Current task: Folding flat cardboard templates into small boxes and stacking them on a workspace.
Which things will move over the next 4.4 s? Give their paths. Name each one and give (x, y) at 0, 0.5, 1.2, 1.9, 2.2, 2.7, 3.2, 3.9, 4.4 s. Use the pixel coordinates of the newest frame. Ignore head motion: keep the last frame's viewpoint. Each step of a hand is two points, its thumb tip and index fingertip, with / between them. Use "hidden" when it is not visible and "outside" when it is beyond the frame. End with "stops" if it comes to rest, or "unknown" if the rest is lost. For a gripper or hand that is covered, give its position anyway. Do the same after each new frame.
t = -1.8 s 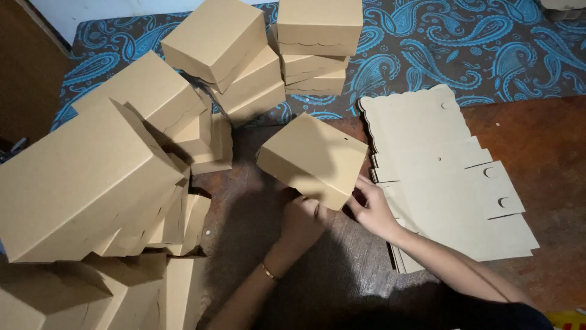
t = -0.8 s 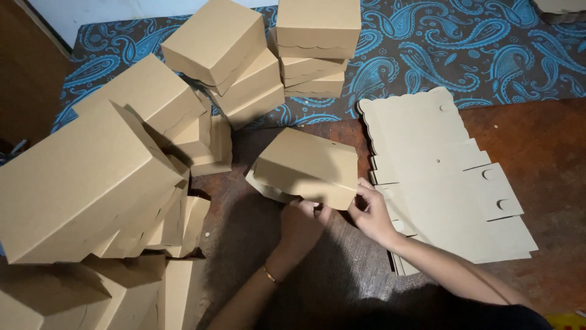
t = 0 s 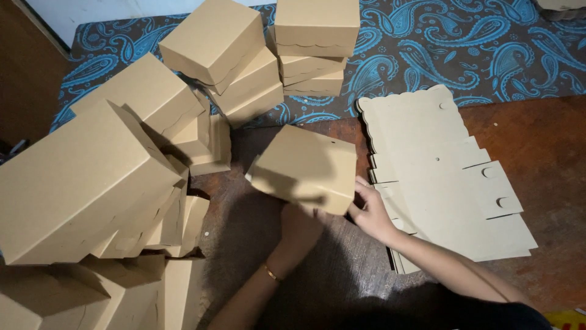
brown cardboard box with scalloped lid: (305, 171) (301, 169) (302, 175) (297, 172) (305, 174) (295, 177) (289, 175) stops
left hand: (320, 203)/(316, 217) (320, 201)/(315, 215) (328, 202)/(319, 190) (325, 197)/(322, 195) (333, 196)/(328, 194) (331, 194)/(323, 210) (322, 197)/(321, 212) (321, 194)/(320, 210) (322, 198)/(320, 202)
right hand: (338, 198)/(335, 195) (345, 195)/(347, 196) (343, 189)/(340, 187) (337, 195)/(344, 191) (339, 192)/(351, 189) (338, 200)/(347, 196) (337, 197)/(340, 199) (339, 191)/(340, 192) (340, 191)/(340, 194)

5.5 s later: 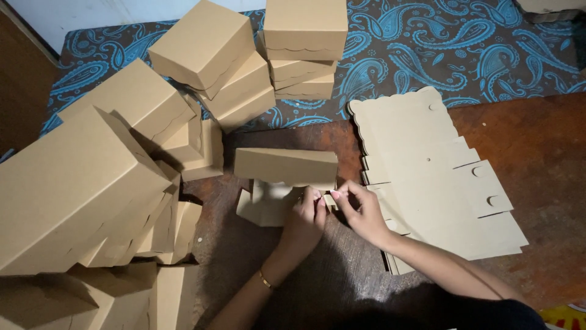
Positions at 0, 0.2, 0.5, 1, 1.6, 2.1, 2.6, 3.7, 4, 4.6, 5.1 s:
brown cardboard box with scalloped lid: (285, 183) (285, 183) (285, 184) (285, 180) (283, 177) (283, 173) (282, 179) (301, 181) (305, 186) (302, 183) (304, 192)
left hand: (321, 202)/(320, 202) (322, 203)/(324, 203) (322, 200)/(321, 201) (322, 204)/(321, 204) (318, 198)/(318, 202) (318, 202)/(317, 190) (326, 204)/(326, 186) (341, 232)/(339, 215) (338, 233)/(347, 223) (260, 213)/(258, 193) (278, 214)/(271, 199)
right hand: (333, 193)/(337, 201) (333, 193)/(338, 201) (334, 194)/(337, 199) (334, 195)/(335, 199) (329, 197)/(329, 200) (332, 195)/(330, 196) (330, 197)/(330, 197) (347, 205)/(357, 207) (350, 202)/(367, 215) (344, 193)/(350, 201) (343, 184)/(351, 171)

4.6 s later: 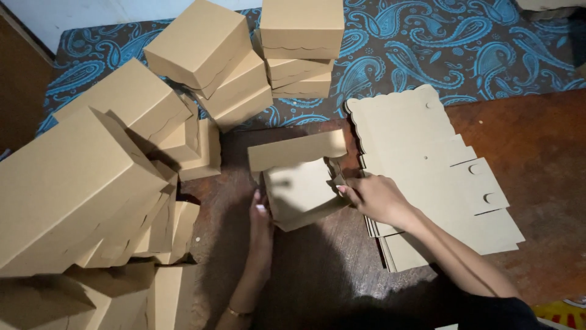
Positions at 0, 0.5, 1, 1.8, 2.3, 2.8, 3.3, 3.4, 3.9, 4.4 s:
brown cardboard box with scalloped lid: (300, 181) (302, 189) (310, 186) (284, 192) (291, 189) (318, 181) (313, 179) (310, 180) (328, 197) (335, 204)
left hand: (258, 211)/(257, 191) (276, 212)/(269, 196) (287, 214)/(266, 191) (257, 213)/(262, 218) (267, 211)/(268, 225) (285, 225)/(282, 226) (288, 221)/(290, 221) (289, 222)/(289, 219) (292, 225)/(285, 229) (285, 223)/(282, 223)
right hand: (342, 190)/(349, 199) (341, 182)/(348, 168) (304, 240)/(303, 241) (304, 245)/(301, 247) (307, 238)/(303, 239) (315, 220)/(299, 228) (301, 217)/(295, 212) (307, 222)/(294, 204) (316, 218)/(304, 215) (319, 186)/(296, 188)

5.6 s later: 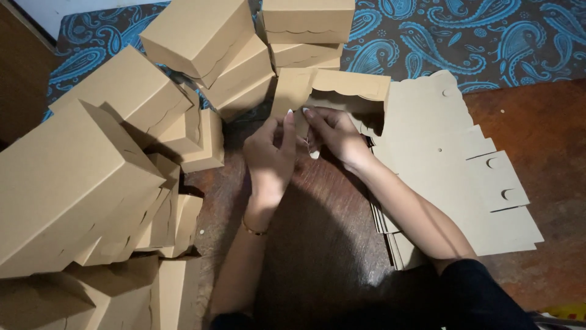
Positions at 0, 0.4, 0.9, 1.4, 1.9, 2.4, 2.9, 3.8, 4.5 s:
brown cardboard box with scalloped lid: (330, 108) (330, 107) (328, 109) (333, 105) (338, 110) (341, 112) (355, 105) (313, 119) (304, 122)
left hand: (291, 114)/(298, 131) (288, 118)/(299, 135) (289, 121)/(289, 132) (298, 121)/(295, 140) (305, 124)/(295, 122) (314, 125)/(289, 123) (301, 123)/(290, 113) (282, 156)/(275, 165) (271, 125)/(256, 98)
right hand: (305, 111)/(302, 126) (306, 114)/(303, 128) (306, 116)/(300, 126) (303, 111)/(288, 123) (311, 109)/(309, 91) (320, 115)/(314, 124) (307, 118)/(303, 122) (327, 114)/(315, 103) (346, 114)/(345, 98)

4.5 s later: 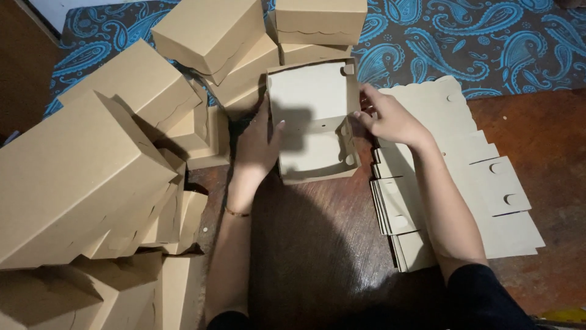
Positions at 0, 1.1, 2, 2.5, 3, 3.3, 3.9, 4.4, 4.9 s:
brown cardboard box with scalloped lid: (313, 122) (315, 138) (306, 122) (305, 122) (304, 120) (307, 118) (306, 118) (299, 142) (298, 142)
left hand: (282, 124)/(267, 97) (273, 166)/(266, 132) (293, 152)/(264, 106) (295, 159)/(267, 106) (292, 154)/(275, 146) (303, 152)/(282, 124) (309, 171)/(276, 133) (304, 131)/(284, 99) (304, 139)/(294, 110)
right hand: (356, 116)/(354, 99) (364, 143)/(357, 141) (341, 129)/(347, 79) (328, 142)/(331, 107) (325, 133)/(330, 107) (315, 145)/(315, 103) (310, 158)/(308, 106) (317, 161)/(313, 127) (306, 135)/(305, 105)

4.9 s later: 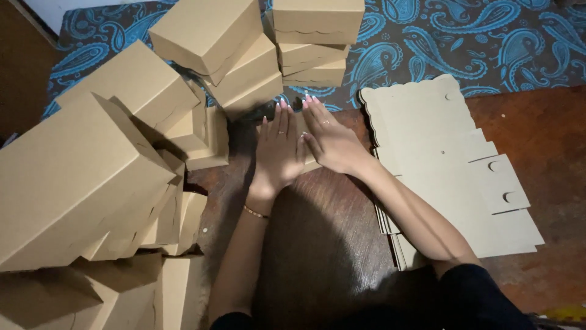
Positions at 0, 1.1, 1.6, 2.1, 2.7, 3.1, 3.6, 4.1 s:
brown cardboard box with scalloped lid: (297, 142) (296, 131) (243, 45) (143, 59) stops
left hand: (302, 139)/(293, 110) (263, 132)/(250, 108) (255, 122)/(264, 109) (258, 121)/(265, 108) (259, 123)/(268, 111) (277, 121)/(280, 110) stops
right hand: (305, 135)/(303, 106) (320, 141)/(326, 97) (298, 23)/(297, 1) (176, 15)/(171, 10) (269, 73)/(265, 43) (366, 126)/(380, 96) (372, 114)/(390, 89) (374, 114)/(392, 84)

